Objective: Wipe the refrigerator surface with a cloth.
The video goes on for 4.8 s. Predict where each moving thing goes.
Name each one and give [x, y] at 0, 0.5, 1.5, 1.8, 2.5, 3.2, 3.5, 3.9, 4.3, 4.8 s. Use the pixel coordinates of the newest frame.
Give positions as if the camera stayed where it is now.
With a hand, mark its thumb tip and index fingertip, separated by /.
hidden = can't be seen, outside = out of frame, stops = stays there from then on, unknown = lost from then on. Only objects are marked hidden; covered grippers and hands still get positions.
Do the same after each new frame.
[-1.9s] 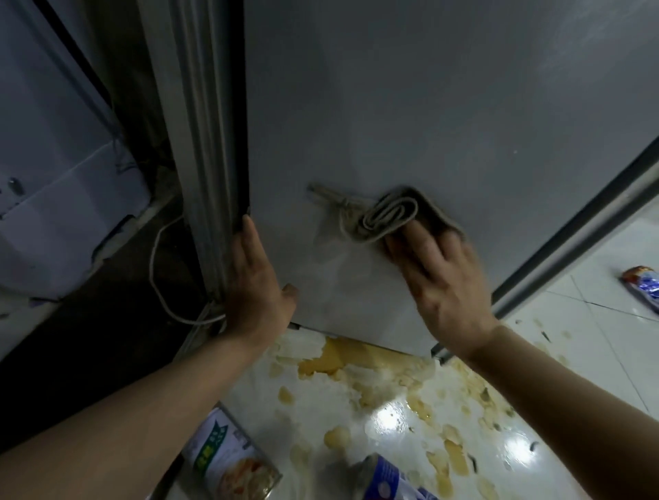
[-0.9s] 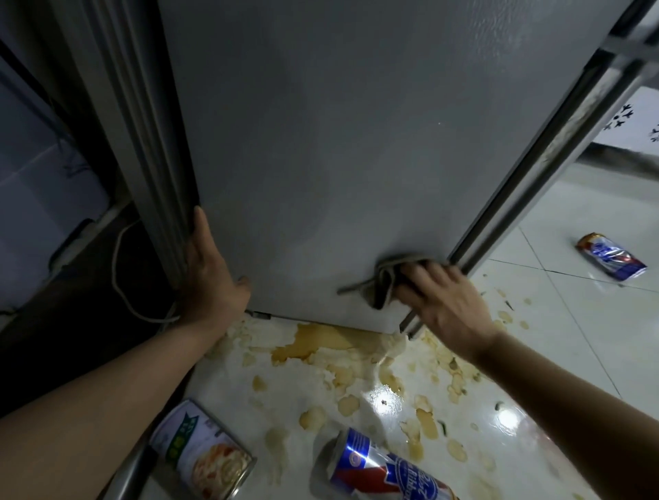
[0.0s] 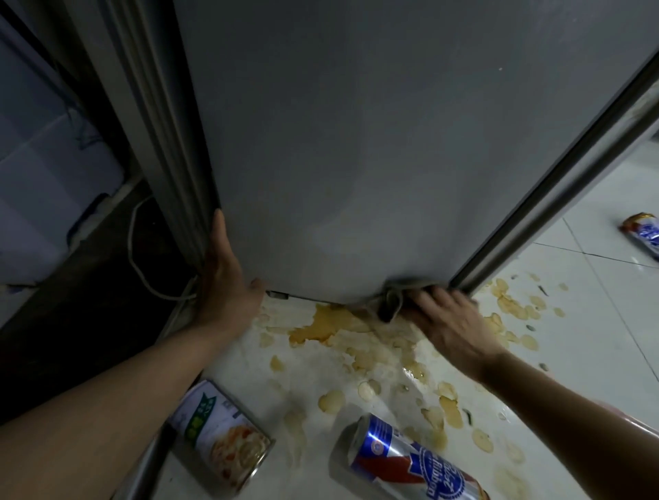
brown cleaning cloth: [399, 297] [355, 307] [292, 288] [250, 253] [279, 286] [376, 310] [415, 316] [453, 309] [508, 322] [447, 318]
left hand: [265, 272]/[218, 206] [254, 279]/[218, 210] [225, 292]/[221, 223] [200, 285]/[197, 237] [224, 291]/[217, 237] [265, 290]/[231, 223] [316, 306]/[328, 241] [366, 293]/[422, 250] [377, 292]/[445, 247] [401, 281]/[462, 249]
right hand: [421, 312]/[397, 292] [390, 337]/[340, 309] [301, 311]/[271, 294] [255, 285]/[233, 261] [284, 313]/[259, 296] [386, 330]/[361, 313] [421, 336]/[400, 310] [456, 332]/[444, 313] [504, 341]/[513, 312] [427, 339]/[452, 311]

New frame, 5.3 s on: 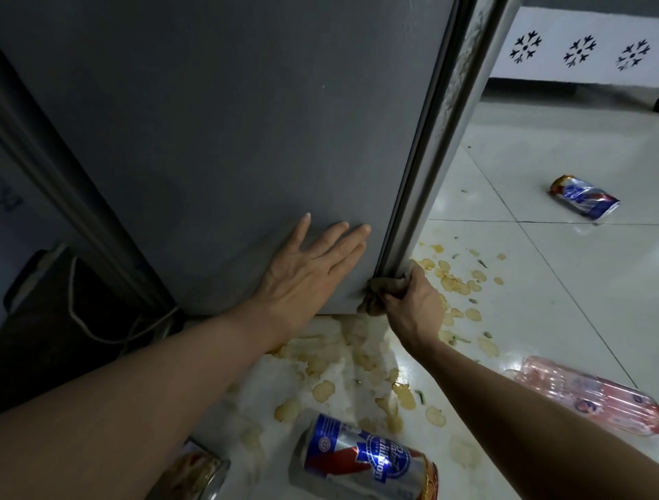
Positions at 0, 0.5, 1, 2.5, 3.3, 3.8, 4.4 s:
brown cleaning cloth: [383, 291] [418, 197] [463, 61] hidden hidden hidden hidden
left hand: [314, 273]/[368, 230] [332, 179]/[385, 122] [358, 29]/outside unknown
right hand: [386, 290]/[400, 282] [419, 180]/[439, 175] [486, 16]/[527, 6] unknown

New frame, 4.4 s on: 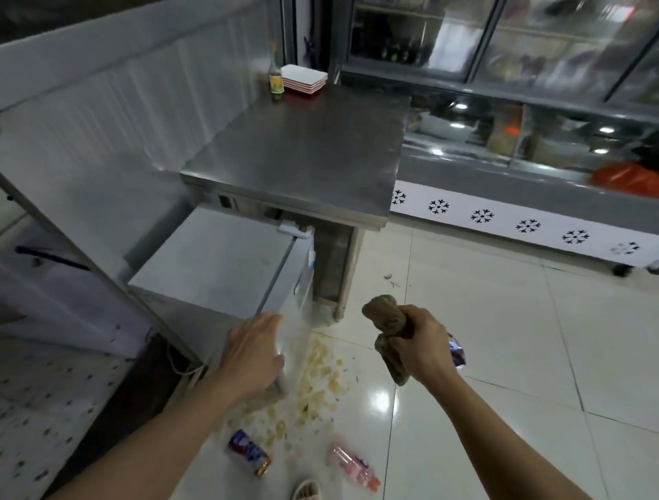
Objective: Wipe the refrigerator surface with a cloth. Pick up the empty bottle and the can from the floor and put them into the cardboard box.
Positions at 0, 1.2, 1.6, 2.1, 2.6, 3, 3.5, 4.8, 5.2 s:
brown cleaning cloth: [388, 330] [258, 256] [258, 256] hidden hidden hidden hidden hidden hidden
pink plastic bottle: [354, 467] [354, 467] [354, 467] [354, 467] [354, 467] [348, 458] [375, 415] [436, 357] [456, 339]
crushed blue beer can: [455, 353] [455, 353] [455, 353] [455, 353] [455, 353] [455, 353] [455, 353] [452, 351] [481, 333]
left hand: [286, 349]/[284, 316] [299, 323]/[267, 310] [350, 387]/[316, 377] [391, 438]/[366, 445] [380, 452]/[358, 462] [369, 458]/[344, 463] [393, 426]/[368, 417] [449, 368]/[429, 352] [470, 351]/[449, 333]
right hand: [397, 341]/[386, 324] [304, 292]/[293, 263] [362, 348]/[347, 318] [405, 401]/[389, 374] [398, 426]/[385, 404] [394, 429]/[383, 408] [417, 407]/[410, 385] [457, 362]/[461, 361] [485, 347]/[491, 345]

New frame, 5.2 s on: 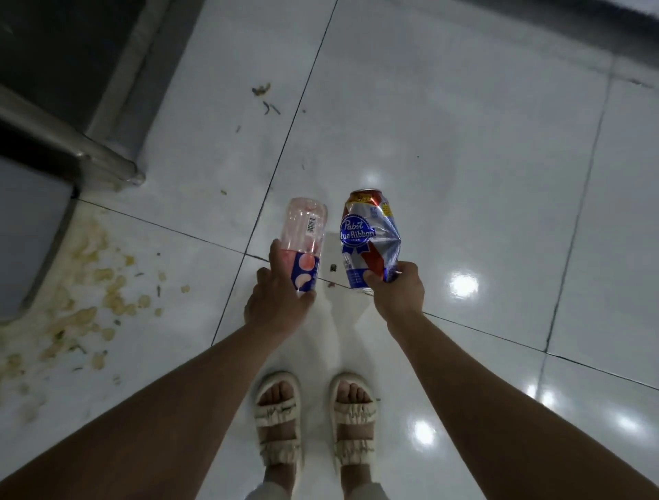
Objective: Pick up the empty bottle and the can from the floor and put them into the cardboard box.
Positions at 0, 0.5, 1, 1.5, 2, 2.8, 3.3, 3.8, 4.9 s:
pink plastic bottle: [302, 249] hidden hidden hidden hidden hidden hidden hidden outside
crushed blue beer can: [369, 239] hidden hidden hidden hidden hidden hidden hidden outside

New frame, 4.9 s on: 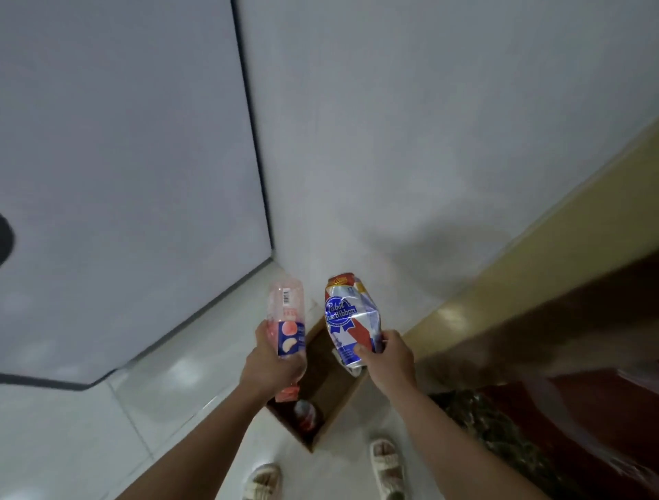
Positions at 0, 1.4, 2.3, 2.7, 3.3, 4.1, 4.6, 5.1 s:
pink plastic bottle: [287, 325] [307, 382] [326, 382] [326, 382] hidden hidden hidden hidden
crushed blue beer can: [352, 320] [330, 364] [339, 371] [339, 371] hidden hidden hidden hidden
left hand: [306, 356]/[271, 320] [320, 385]/[300, 388] [310, 374]/[279, 383] [266, 426]/[207, 448] unknown
right hand: [356, 345]/[374, 336] [333, 371]/[337, 360] [336, 363]/[337, 341] [313, 378]/[313, 329] outside unknown

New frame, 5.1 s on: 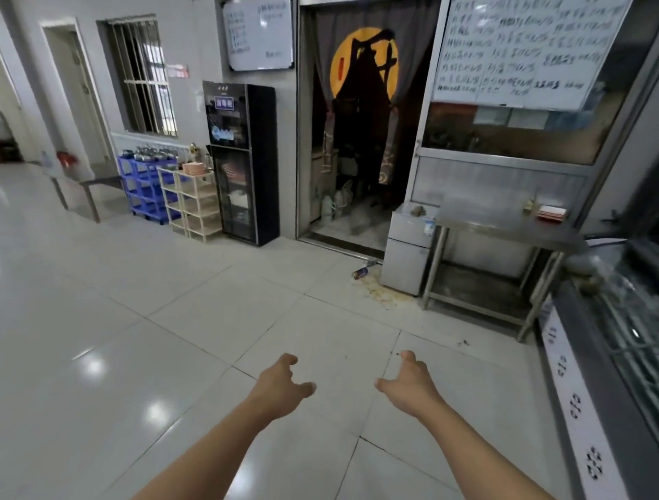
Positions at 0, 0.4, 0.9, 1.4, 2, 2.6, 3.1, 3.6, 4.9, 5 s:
left hand: [315, 382]/[296, 356] [313, 272]/[302, 262] [311, 222]/[305, 218] [323, 199]/[320, 197] [332, 186]/[329, 186] [346, 188]/[346, 189] [358, 198]/[358, 199] [361, 218]/[362, 219] [370, 262]/[368, 258] [370, 263]/[368, 260]
right hand: [373, 375]/[402, 351] [346, 273]/[368, 264] [333, 224]/[348, 220] [340, 203]/[352, 203] [345, 189]/[353, 190] [355, 191]/[365, 193] [364, 201]/[373, 205] [361, 221]/[369, 227] [363, 264]/[368, 267] [364, 264]/[369, 267]

